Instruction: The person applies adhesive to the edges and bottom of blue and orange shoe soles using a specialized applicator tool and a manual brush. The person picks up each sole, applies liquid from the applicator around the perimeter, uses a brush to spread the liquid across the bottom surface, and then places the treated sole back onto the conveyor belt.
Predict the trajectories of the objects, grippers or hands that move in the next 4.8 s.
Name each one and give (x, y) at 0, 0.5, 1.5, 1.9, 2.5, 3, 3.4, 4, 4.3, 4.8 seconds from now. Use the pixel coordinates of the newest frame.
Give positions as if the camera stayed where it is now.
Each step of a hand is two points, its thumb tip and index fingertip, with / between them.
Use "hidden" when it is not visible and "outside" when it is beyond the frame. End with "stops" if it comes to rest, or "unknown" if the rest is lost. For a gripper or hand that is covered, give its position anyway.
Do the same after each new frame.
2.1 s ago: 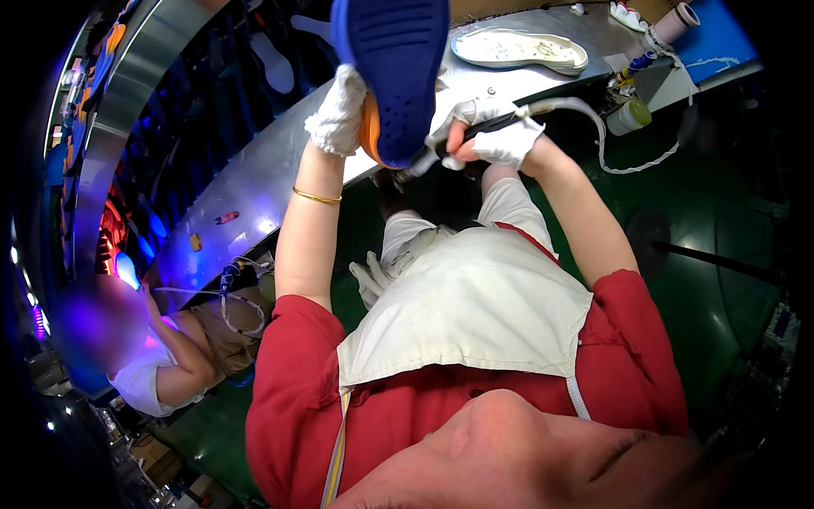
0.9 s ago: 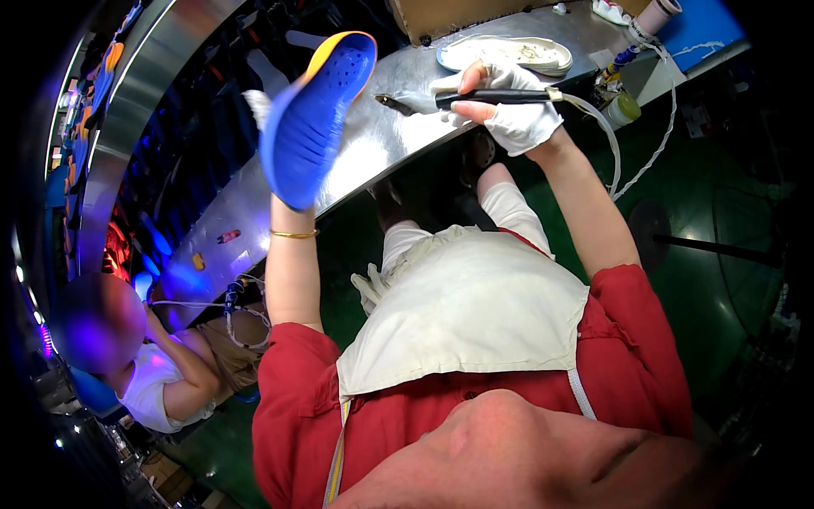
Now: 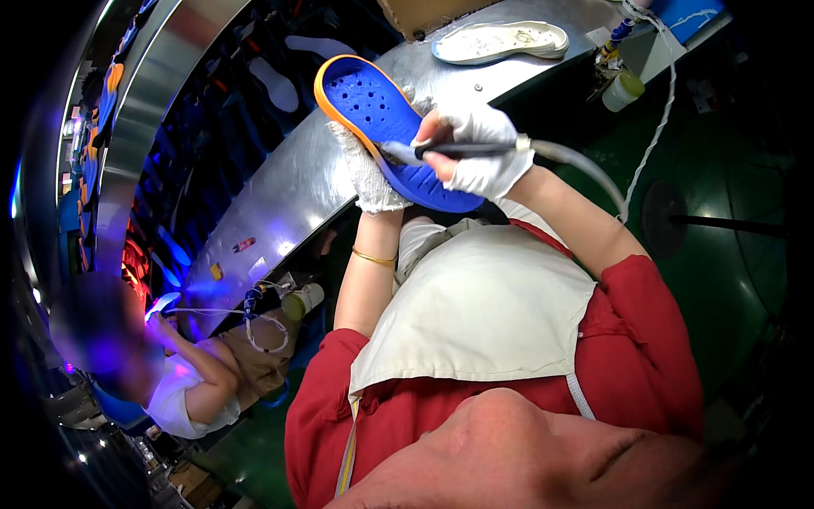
blue and orange shoe sole: (392, 135) (368, 127) (307, 91) (301, 84) (344, 76) (390, 87) (398, 98) (347, 102) (346, 113) (357, 143)
black glue applicator brush with hose: (458, 150) (451, 179) (436, 130) (441, 162) (446, 157) (436, 124) (456, 105) (419, 142) (393, 180) (405, 84)
left hand: (331, 129)/(374, 97) (300, 123)/(350, 87) (267, 144)/(318, 81) (252, 131)/(317, 63) (280, 84)/(323, 64) (338, 65)/(371, 70) (352, 72)/(387, 86) (302, 127)/(343, 92) (303, 141)/(344, 108) (309, 161)/(366, 126)
right hand: (432, 167)/(426, 147) (432, 184)/(420, 162) (422, 134)/(418, 137) (421, 184)/(420, 177) (440, 187)/(429, 181) (430, 158)/(419, 151) (459, 135)/(445, 129) (390, 161)/(387, 147) (378, 191)/(375, 175) (383, 103)/(385, 91)

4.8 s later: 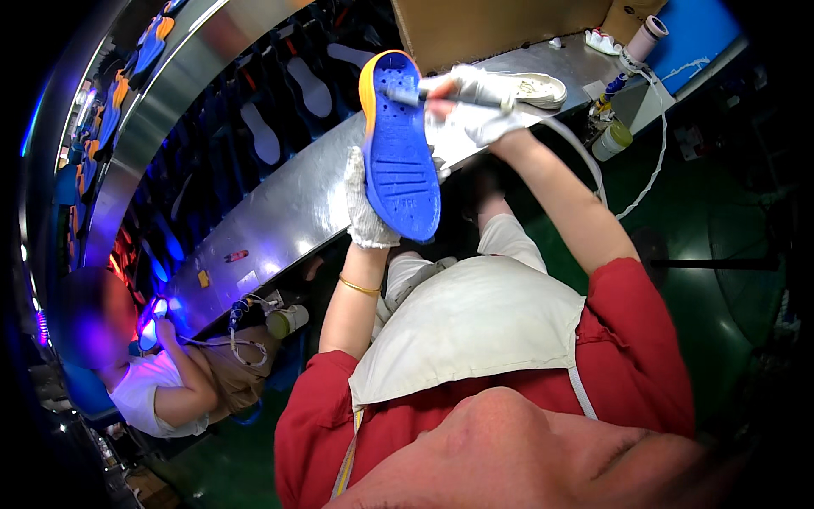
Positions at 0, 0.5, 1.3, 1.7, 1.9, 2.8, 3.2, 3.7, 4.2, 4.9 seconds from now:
blue and orange shoe sole: (398, 146) (376, 144) (162, 24) hidden hidden hidden hidden hidden hidden hidden
blue and orange shoe sole: hidden hidden (115, 109) (149, 60) (156, 62) (394, 227) (415, 208) (390, 222) (372, 237) (354, 181)
black glue applicator brush with hose: (452, 99) (458, 169) (507, 112) (452, 168) (466, 181) (463, 165) (430, 159) (427, 194) (422, 246) (427, 231)
left hand: (349, 155)/(408, 132) (334, 153)/(373, 135) (187, 7)/outside (153, 80)/(143, 79) (133, 100)/(126, 96) (313, 192)/(378, 164) (348, 189)/(397, 151) (326, 198)/(373, 165) (308, 199)/(376, 167) (318, 190)/(377, 153)
right hand: (429, 113)/(433, 102) (463, 180)/(451, 182) (489, 130)/(500, 115) (449, 164)/(438, 162) (461, 180)/(445, 164) (441, 170)/(450, 152) (407, 167)/(415, 149) (408, 206)/(409, 189) (413, 255)/(411, 247) (412, 239)/(406, 225)

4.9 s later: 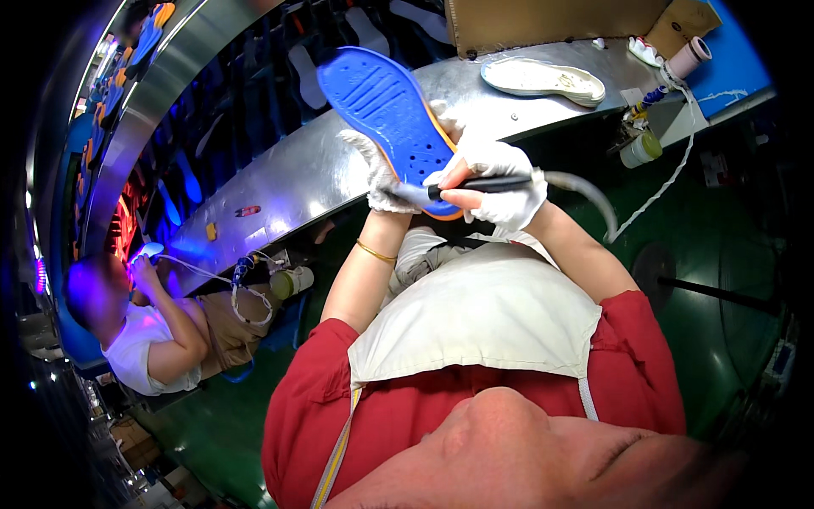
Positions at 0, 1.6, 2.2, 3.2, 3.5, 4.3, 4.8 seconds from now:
blue and orange shoe sole: (394, 127) (429, 94) (379, 80) (438, 143) (418, 134) (400, 86) (380, 83)
black glue applicator brush with hose: (468, 187) (483, 133) (517, 105) (496, 154) (488, 163) (488, 157) (466, 175)
left hand: (352, 132)/(419, 105) (420, 59)/(442, 82) (311, 66)/(381, 48) (380, 115)/(432, 100) (360, 110)/(410, 91) (347, 117)/(398, 83) (323, 111)/(390, 66)
right hand: (451, 193)/(447, 177) (469, 156)/(467, 152) (499, 121)/(503, 107) (467, 158)/(468, 148) (465, 173)/(465, 163) (466, 168)/(462, 163) (448, 180)/(445, 172)

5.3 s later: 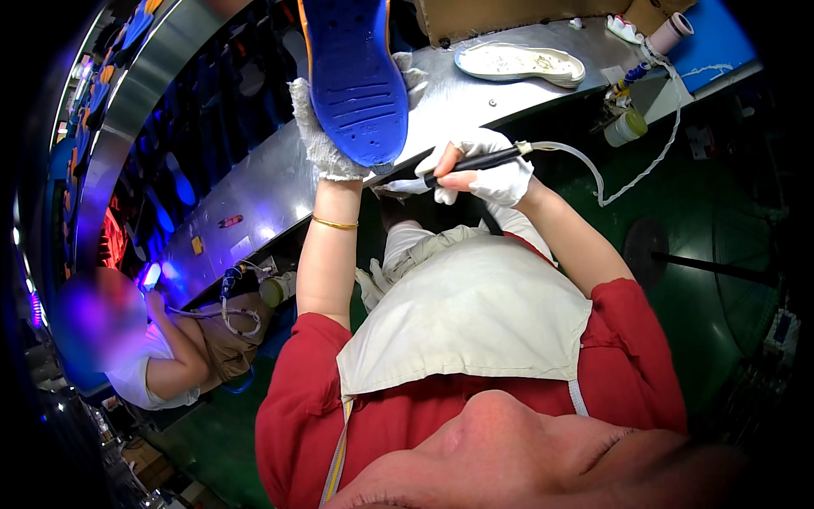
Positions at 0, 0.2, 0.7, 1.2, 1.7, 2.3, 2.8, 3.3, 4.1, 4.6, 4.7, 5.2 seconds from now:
blue and orange shoe sole: (354, 66) (369, 70) (419, 91) (422, 101) (383, 86) (383, 95) (395, 130) (385, 127) hidden hidden hidden hidden
blue and orange shoe sole: hidden hidden hidden hidden hidden hidden hidden hidden (129, 40) (141, 21) (119, 56) (283, 228)
black glue applicator brush with hose: (458, 168) (454, 143) (452, 132) (482, 116) (451, 147) (415, 173) (473, 42) (457, 62) (508, 95) (482, 125) (474, 125) (479, 129)
left hand: (295, 87)/(369, 51) (308, 76)/(368, 53) (375, 62)/(410, 73) (378, 65)/(416, 81) (330, 101)/(374, 82) (339, 116)/(378, 94) (342, 138)/(409, 118) (339, 139)/(387, 119) unknown
right hand: (444, 183)/(443, 175) (446, 160)/(441, 150) (444, 161)/(437, 152) (476, 140)/(468, 127) (422, 163)/(421, 154) (397, 167)/(397, 154) (436, 45)/(439, 39) (435, 79)/(437, 70) (489, 106)/(498, 96) (463, 140)/(466, 126) stops

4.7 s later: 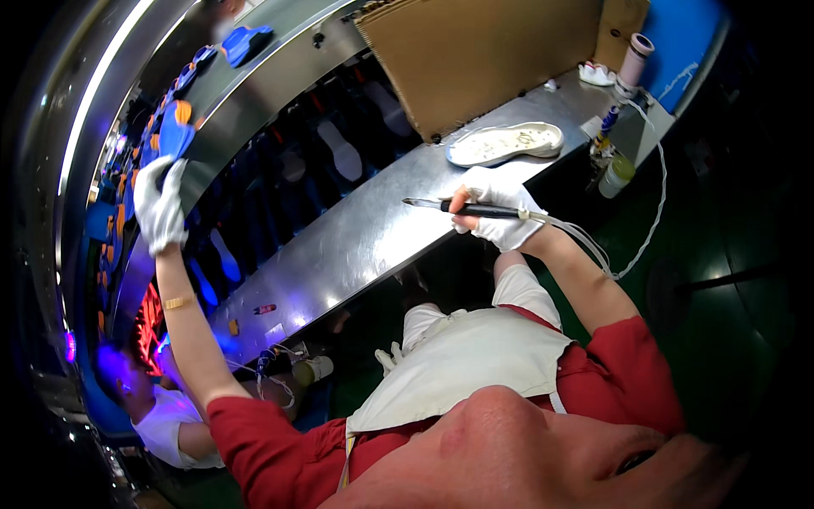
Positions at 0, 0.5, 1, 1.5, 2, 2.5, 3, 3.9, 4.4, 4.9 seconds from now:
blue and orange shoe sole: (172, 137) (326, 299) (395, 279) (417, 268) (396, 270) (393, 251) (319, 232) (381, 201) (388, 209) (316, 184)
black glue applicator brush with hose: (471, 209) (477, 211) (429, 220) (432, 235) (428, 285) (450, 252) (416, 270) (442, 238) (441, 236) (453, 199)
left hand: (171, 163)/(166, 157) (211, 207)/(237, 248) (333, 254)/(385, 223) (353, 244)/(395, 216) (337, 239)/(383, 218) (352, 255)/(412, 232) (304, 248)/(336, 187) (347, 192)/(389, 178) (378, 173)/(400, 183) (284, 186)/(329, 169)
right hand: (460, 224)/(460, 210) (460, 224)/(461, 213) (415, 228)/(422, 212) (412, 242)/(412, 223) (420, 287)/(416, 275) (434, 264)/(436, 257) (406, 273)/(403, 264) (435, 260)/(429, 255) (435, 252)/(429, 251) (442, 220)/(442, 209)

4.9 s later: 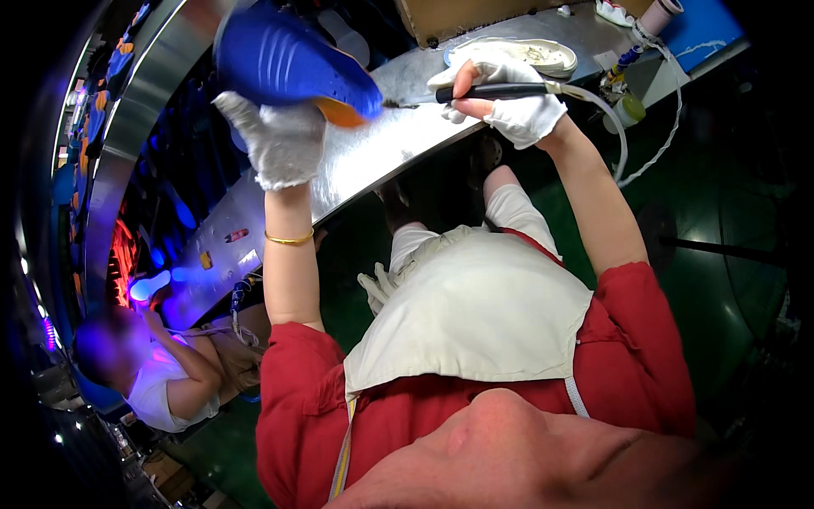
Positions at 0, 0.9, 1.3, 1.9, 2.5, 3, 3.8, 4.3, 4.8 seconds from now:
blue and orange shoe sole: (299, 70) (398, 144) (368, 130) (363, 98) (311, 91) (317, 79) (397, 100) (402, 111) (384, 106)
black glue applicator brush with hose: (473, 93) (446, 157) (451, 164) (447, 144) (436, 136) (428, 161) (438, 145) (461, 110) (473, 27)
left hand: (258, 82)/(314, 59) (332, 128)/(381, 100) (301, 119)/(350, 89) (307, 131)/(354, 90) (262, 145)/(315, 79) (255, 120)/(327, 61) (344, 72)/(375, 83) (365, 76)/(395, 90) (324, 100)/(396, 87)
right hand: (458, 116)/(459, 103) (425, 160)/(425, 144) (427, 182)/(422, 164) (426, 160)/(427, 147) (417, 141)/(413, 142) (412, 181)/(409, 170) (431, 175)/(419, 166) (456, 143)/(443, 129) (456, 30)/(457, 20)

